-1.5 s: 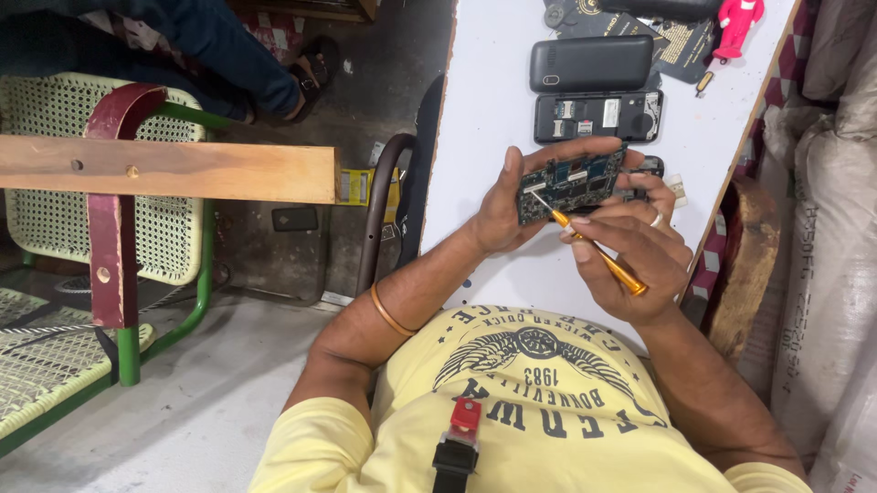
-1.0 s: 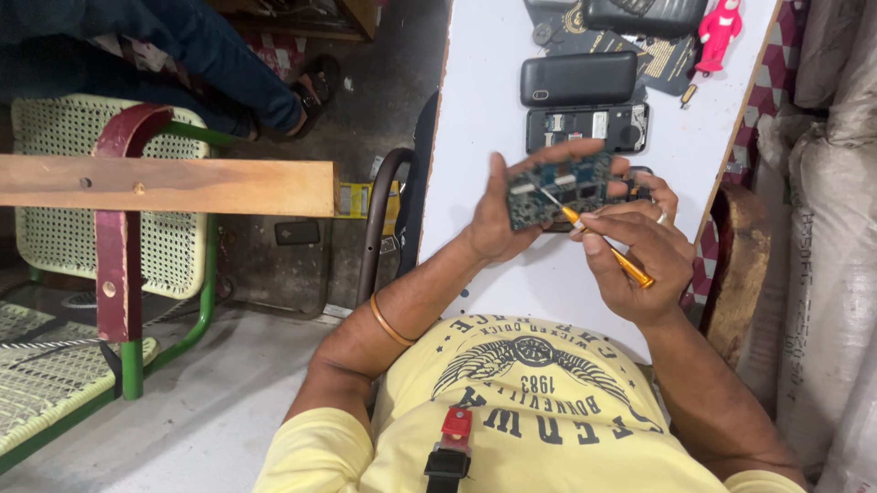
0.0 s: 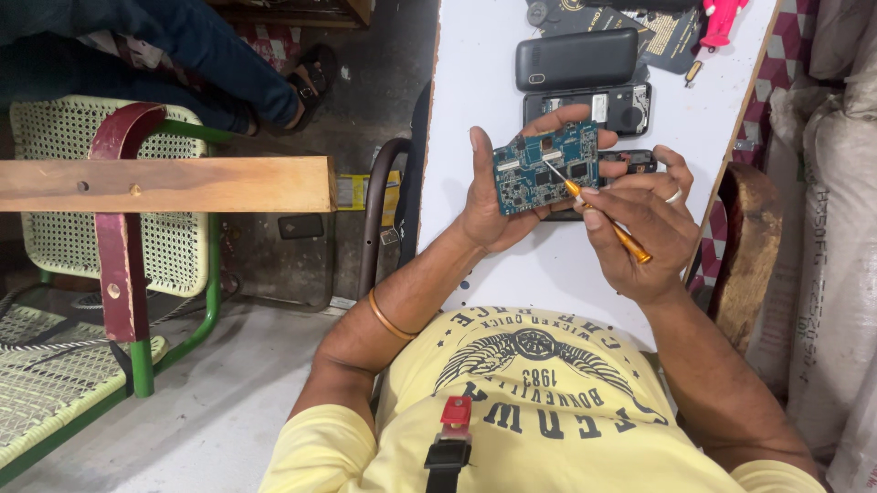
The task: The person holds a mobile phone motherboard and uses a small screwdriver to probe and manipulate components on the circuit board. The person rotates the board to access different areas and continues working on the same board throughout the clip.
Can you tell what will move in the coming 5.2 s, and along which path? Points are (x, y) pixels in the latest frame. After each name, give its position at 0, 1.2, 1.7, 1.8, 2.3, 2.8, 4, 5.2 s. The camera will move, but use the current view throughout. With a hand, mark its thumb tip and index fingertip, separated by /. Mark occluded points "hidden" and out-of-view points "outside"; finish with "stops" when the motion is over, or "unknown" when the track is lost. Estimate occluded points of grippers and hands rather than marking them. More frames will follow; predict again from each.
small orange screwdriver: (600, 214) (635, 199) (613, 212) (609, 214) (615, 205) (612, 211) (635, 210) (589, 242)
left hand: (475, 135)/(583, 106) (475, 132)/(578, 104) (475, 133)/(580, 102) (477, 136)/(581, 102) (475, 131)/(583, 107) (489, 134)/(586, 111) (475, 118)/(582, 106) (500, 168)/(590, 119)
right hand: (585, 211)/(587, 202) (627, 188)/(621, 182) (599, 206)/(599, 196) (597, 208)/(597, 198) (610, 196)/(605, 189) (586, 204)/(600, 195) (607, 194)/(611, 180) (566, 229)/(571, 218)

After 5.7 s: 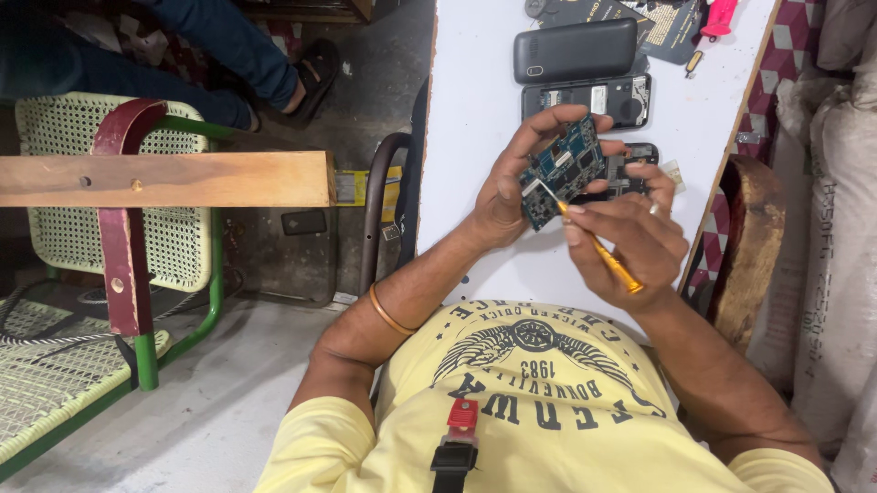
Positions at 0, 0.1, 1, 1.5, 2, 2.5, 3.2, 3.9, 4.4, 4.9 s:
blue phone motherboard: (563, 171) (563, 170) (563, 157) (569, 168) (559, 153) (548, 164) (529, 161) (535, 160) (541, 167) (543, 170)
small orange screwdriver: (592, 238) (595, 238) (588, 260) (600, 238) (584, 262) (617, 217) (666, 185) (637, 190) (631, 195) (629, 201)
left hand: (503, 187)/(578, 110) (505, 191)/(578, 108) (522, 204)/(559, 102) (511, 191)/(571, 105) (525, 196)/(554, 95) (474, 126)/(581, 107) (456, 109)/(569, 107) (470, 107)/(554, 118) (476, 114)/(562, 130) (471, 120)/(561, 131)
right hand: (570, 228)/(575, 217) (576, 226)/(578, 220) (566, 244)/(570, 236) (579, 224)/(585, 216) (565, 245)/(568, 242) (596, 208)/(600, 196) (654, 177)/(652, 158) (579, 212)/(614, 178) (581, 211)/(612, 184) (581, 212)/(602, 192)

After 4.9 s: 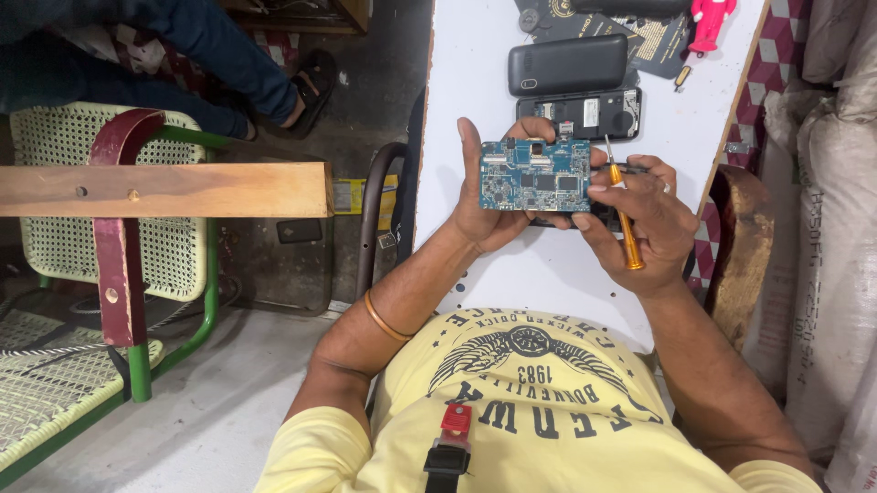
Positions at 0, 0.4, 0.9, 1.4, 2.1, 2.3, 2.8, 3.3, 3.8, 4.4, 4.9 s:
blue phone motherboard: (536, 174) (533, 183) (527, 191) (547, 198) (558, 198) (550, 208) (500, 154) (489, 146) (517, 191) (570, 229) (570, 206)
small orange screwdriver: (621, 204) (627, 207) (639, 198) (620, 202) (634, 204) (627, 219) (628, 188) (605, 187) (646, 233) (649, 222) (657, 217)
left hand: (463, 124)/(553, 134) (454, 133)/(549, 142) (452, 136)/(550, 157) (490, 131)/(573, 172) (545, 253)/(571, 149) (530, 244)/(574, 161) (445, 135)/(549, 122) (428, 127)/(541, 120) (471, 165)/(536, 121) (559, 241)/(579, 214) (535, 202)/(534, 154)
right hand: (573, 216)/(594, 195) (566, 230)/(603, 192) (558, 242)/(621, 178) (553, 249)/(602, 177) (561, 250)/(618, 178) (553, 270)/(611, 192) (567, 215)/(613, 158) (563, 203)/(597, 152) (629, 225)/(623, 193) (626, 224)/(634, 198) (619, 206)/(634, 185)

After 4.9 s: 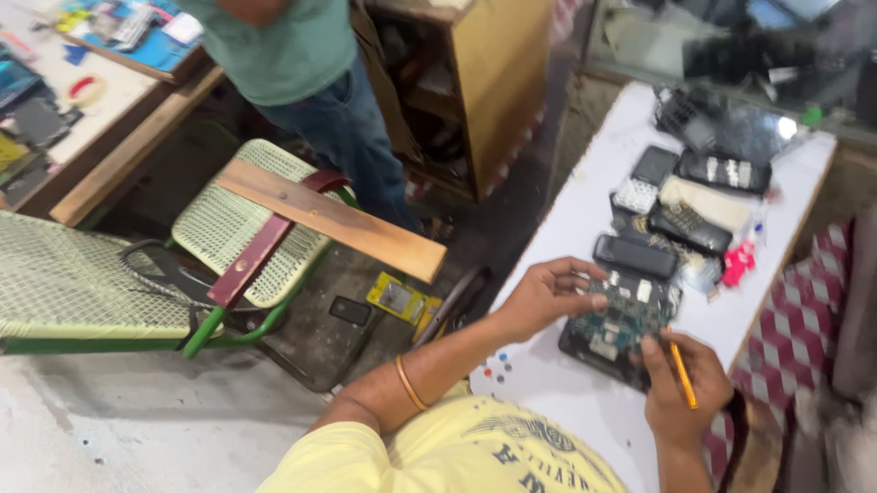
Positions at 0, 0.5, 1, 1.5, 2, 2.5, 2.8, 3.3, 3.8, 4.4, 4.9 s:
blue phone motherboard: (623, 318) (634, 296) (632, 289) (625, 285) (617, 281) (613, 280) (615, 281) (625, 304) (633, 307) (628, 307) (625, 300)
small orange screwdriver: (678, 364) (702, 351) (654, 357) (660, 346) (667, 346) (672, 344) (697, 348) (685, 350) (686, 354) (686, 353) (683, 343)
left hand: (602, 303)/(609, 276) (604, 300)/(616, 298) (606, 291)/(615, 290) (600, 286)/(610, 285) (594, 283)/(601, 284) (592, 284)/(599, 281) (593, 284)/(602, 282) (602, 301)/(609, 289) (611, 315)/(611, 282) (614, 316)/(607, 272) (613, 304)/(598, 268)
right hand: (651, 345)/(666, 335) (695, 339)/(691, 324) (646, 346)/(642, 329) (652, 334)/(650, 320) (657, 334)/(656, 320) (665, 332)/(660, 319) (687, 332)/(683, 318) (666, 336)/(681, 325) (662, 339)/(680, 331) (666, 337)/(681, 329) (650, 339)/(679, 321)

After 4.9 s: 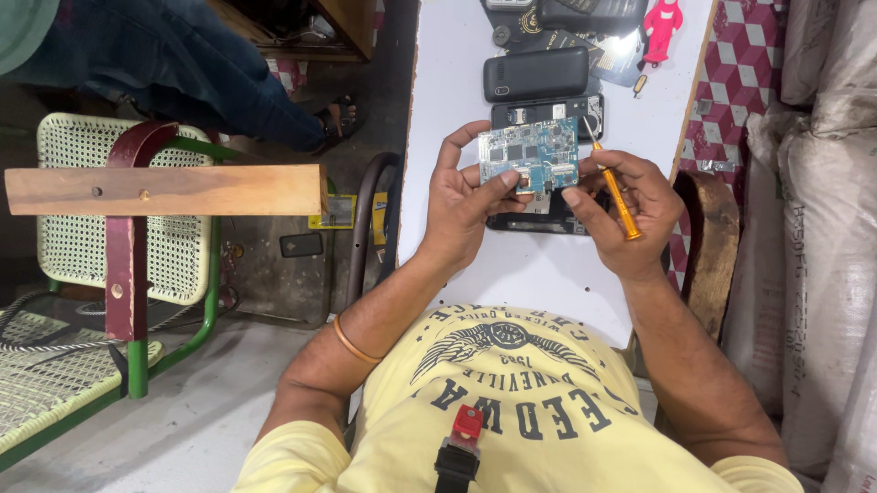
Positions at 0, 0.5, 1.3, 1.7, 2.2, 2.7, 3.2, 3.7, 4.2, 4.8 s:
blue phone motherboard: (529, 156) (531, 156) (566, 166) (536, 200) (485, 171) (490, 178) (489, 180) (492, 182) (485, 170) (498, 173)
small orange screwdriver: (611, 181) (622, 179) (658, 159) (621, 171) (600, 208) (584, 209) (576, 219) (588, 219) (589, 220) (568, 233)
left hand: (513, 173)/(487, 126) (515, 176)/(494, 122) (537, 208)/(524, 135) (534, 239)/(542, 131) (384, 144)/(510, 109) (390, 154)/(517, 126) (389, 161)/(517, 127) (389, 160)/(521, 131) (385, 148)/(508, 112) (400, 157)/(524, 116)
right hand: (572, 193)/(600, 154) (583, 185)/(613, 149) (622, 168)/(650, 128) (584, 184)/(608, 143) (581, 197)/(574, 176) (568, 198)/(560, 183) (557, 207)/(549, 197) (571, 205)/(563, 195) (575, 209)/(567, 193) (547, 218)/(541, 206)

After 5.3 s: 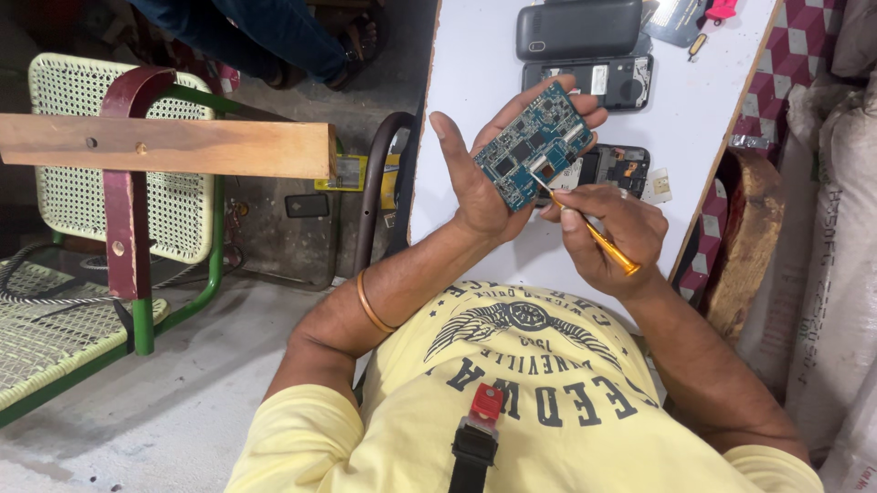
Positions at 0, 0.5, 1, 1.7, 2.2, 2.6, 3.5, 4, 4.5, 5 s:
blue phone motherboard: (533, 145) (532, 149) (530, 154) (531, 152) (526, 149) (530, 151) (518, 144) (520, 150) stops
small orange screwdriver: (585, 223) (603, 217) (600, 217) (592, 217) (623, 208) (593, 219) (607, 207) (615, 201) (621, 195) (635, 181)
left hand: (426, 124)/(563, 90) (423, 131)/(566, 97) (417, 131)/(566, 99) (420, 119)/(570, 102) (415, 114)/(567, 98) (418, 124)/(570, 96) (405, 124)/(550, 88) stops
right hand: (568, 209)/(564, 193) (582, 198)/(573, 185) (583, 197)/(577, 184) (571, 202)/(564, 190) (602, 189)/(594, 177) (575, 208)/(566, 194) (586, 196)/(593, 175) (594, 186)/(598, 167) (598, 176)/(598, 163) (613, 160)/(612, 151)

